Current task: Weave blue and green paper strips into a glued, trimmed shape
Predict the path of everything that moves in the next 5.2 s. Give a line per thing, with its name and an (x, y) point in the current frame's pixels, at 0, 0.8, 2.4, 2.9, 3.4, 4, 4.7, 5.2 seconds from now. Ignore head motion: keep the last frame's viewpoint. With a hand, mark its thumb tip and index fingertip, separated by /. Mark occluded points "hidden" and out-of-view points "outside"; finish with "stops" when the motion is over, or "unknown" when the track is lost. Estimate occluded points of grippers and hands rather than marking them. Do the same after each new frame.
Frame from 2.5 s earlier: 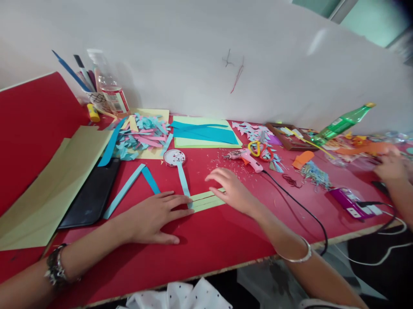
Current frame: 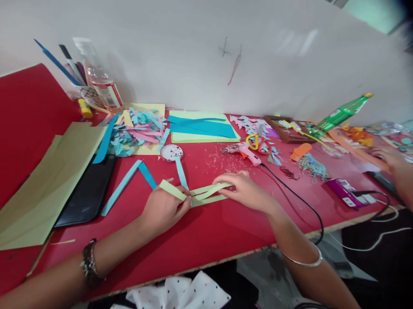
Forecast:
light green paper strip weave: (201, 195) (192, 198) (195, 197) (196, 197) (196, 197) (195, 198) (194, 199) (192, 203)
left hand: (188, 196)/(187, 197) (189, 198)/(185, 204) (190, 197)/(189, 202) (190, 197)/(190, 204) (189, 197)/(190, 203) (189, 196)/(191, 189) (190, 201)/(190, 199) (188, 200)/(193, 201)
right hand: (220, 189)/(214, 187) (185, 190)/(180, 192) (216, 186)/(213, 186) (214, 179)/(216, 186) (207, 180)/(203, 179) (192, 174)/(189, 171) (180, 179)/(178, 181) (141, 188)/(142, 169)

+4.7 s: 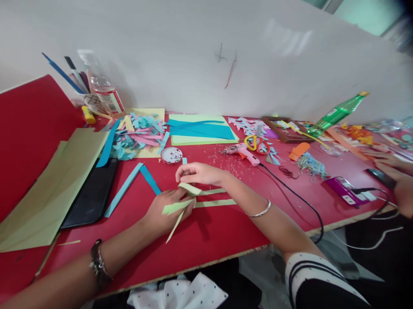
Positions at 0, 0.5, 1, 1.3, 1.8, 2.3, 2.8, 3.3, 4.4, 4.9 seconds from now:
light green paper strip weave: (194, 199) (192, 203) (191, 205) (192, 204) (193, 200) (194, 196) (191, 190) hidden hidden hidden
teal blue paper strip: (150, 179) (150, 179) (146, 181) (144, 182) (157, 168) (203, 150) (208, 195) (205, 214) (189, 193) (192, 207)
left hand: (190, 202)/(190, 199) (188, 201)/(193, 201) (188, 200)/(191, 202) (190, 200)/(193, 200) (190, 201)/(193, 201) (187, 200)/(191, 197) (184, 193)/(188, 193) unknown
right hand: (180, 180)/(178, 182) (143, 190)/(143, 172) unknown

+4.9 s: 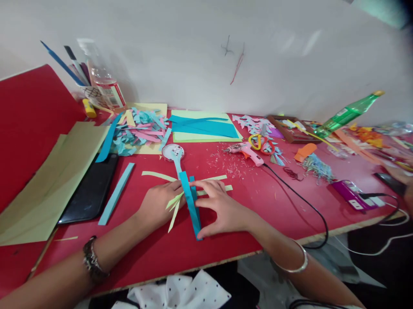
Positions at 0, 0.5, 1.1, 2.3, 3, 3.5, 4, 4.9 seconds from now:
light green paper strip weave: hidden (189, 190) (191, 190) (193, 191) (193, 191) (196, 191) (199, 190) (200, 193)
teal blue paper strip: (192, 208) (195, 188) (199, 214) (201, 219) (202, 215) (199, 216) stops
right hand: (197, 242)/(194, 214) (198, 211)/(198, 213) (199, 211)/(199, 213) (199, 210)/(198, 211) (200, 205)/(197, 206) (201, 211)/(195, 208) (203, 211)/(195, 207) (208, 200)/(207, 195)

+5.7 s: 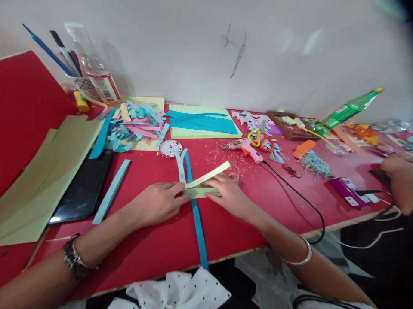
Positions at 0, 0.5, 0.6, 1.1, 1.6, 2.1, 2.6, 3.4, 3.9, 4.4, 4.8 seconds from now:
light green paper strip weave: (200, 189) (200, 188) (199, 188) (199, 189) (190, 183) (194, 190) (196, 189) (192, 192) (196, 192) (200, 189) (199, 190)
teal blue paper strip: (196, 211) (196, 211) (196, 211) (196, 211) (196, 211) (196, 211) (197, 217) (190, 170) stops
left hand: (177, 201)/(190, 198) (182, 192)/(186, 183) (182, 190)/(184, 180) (186, 192)/(182, 190) (186, 187)/(175, 194) (184, 184)/(181, 190) (182, 185)/(179, 190) (184, 185)/(180, 189) (184, 186)/(182, 190) (184, 199)/(187, 193) (183, 199)/(185, 195)
right hand: (205, 192)/(201, 187) (206, 188)/(213, 196) (207, 188)/(212, 196) (200, 185)/(209, 189) (170, 180)/(187, 185) (208, 191)/(193, 194) (198, 204)/(194, 205) (193, 195)/(196, 188) (194, 206)/(191, 193) (192, 200)/(192, 192) (192, 201)/(191, 194)

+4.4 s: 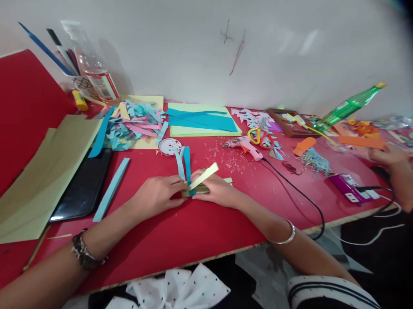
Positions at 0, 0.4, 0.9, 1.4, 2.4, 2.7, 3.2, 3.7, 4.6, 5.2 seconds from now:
left hand: (184, 196)/(187, 191) (183, 196)/(184, 193) (183, 196)/(185, 192) (182, 195)/(185, 193) (186, 195)/(186, 190) (186, 195)/(184, 194) (185, 193)/(183, 195) (182, 193)/(185, 190) (184, 193)/(185, 185) (181, 194)/(185, 181)
right hand: (192, 197)/(191, 190) (192, 198)/(190, 192) (193, 199)/(192, 195) (192, 198)/(192, 194) (197, 186)/(201, 189) (199, 185)/(205, 187) (216, 177)/(214, 177) (192, 201)/(189, 190) (194, 196)/(190, 191) (195, 195)/(190, 187)

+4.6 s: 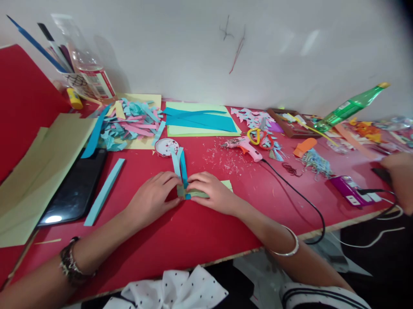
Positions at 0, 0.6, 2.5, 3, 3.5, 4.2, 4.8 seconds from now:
right hand: (190, 199)/(187, 194) (192, 198)/(187, 189) (194, 197)/(188, 187) (199, 194)/(193, 183) (199, 196)/(194, 187) (198, 195)/(195, 188) (203, 186)/(200, 186)

